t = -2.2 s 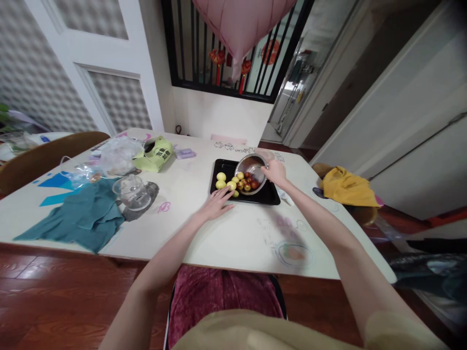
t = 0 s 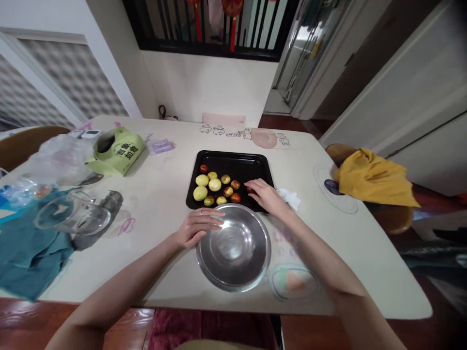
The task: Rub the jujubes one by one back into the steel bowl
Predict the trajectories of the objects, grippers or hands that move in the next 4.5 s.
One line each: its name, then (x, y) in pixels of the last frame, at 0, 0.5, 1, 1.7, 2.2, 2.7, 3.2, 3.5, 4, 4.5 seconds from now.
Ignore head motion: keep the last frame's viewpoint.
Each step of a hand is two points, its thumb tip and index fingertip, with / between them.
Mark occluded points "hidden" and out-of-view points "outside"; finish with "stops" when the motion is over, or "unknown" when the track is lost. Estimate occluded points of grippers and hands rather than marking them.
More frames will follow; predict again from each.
mottled red-brown jujube: (250, 189) (231, 231) (229, 233) (229, 229) stops
red jujube: (236, 197) (236, 197) (236, 197) (236, 197) (237, 198) (239, 199) (241, 203) (243, 231) (241, 242) (241, 243)
left hand: (205, 234)/(224, 231) (198, 224)/(216, 230) (200, 226)/(219, 232) stops
right hand: (249, 194)/(240, 187) (231, 236)/(222, 235) (229, 236)/(223, 235) (243, 199)/(230, 198) (240, 203)/(233, 198) (240, 204)/(234, 197) (243, 207)/(231, 202) (245, 232)/(237, 234) (245, 244)/(238, 245) (245, 246)/(238, 244)

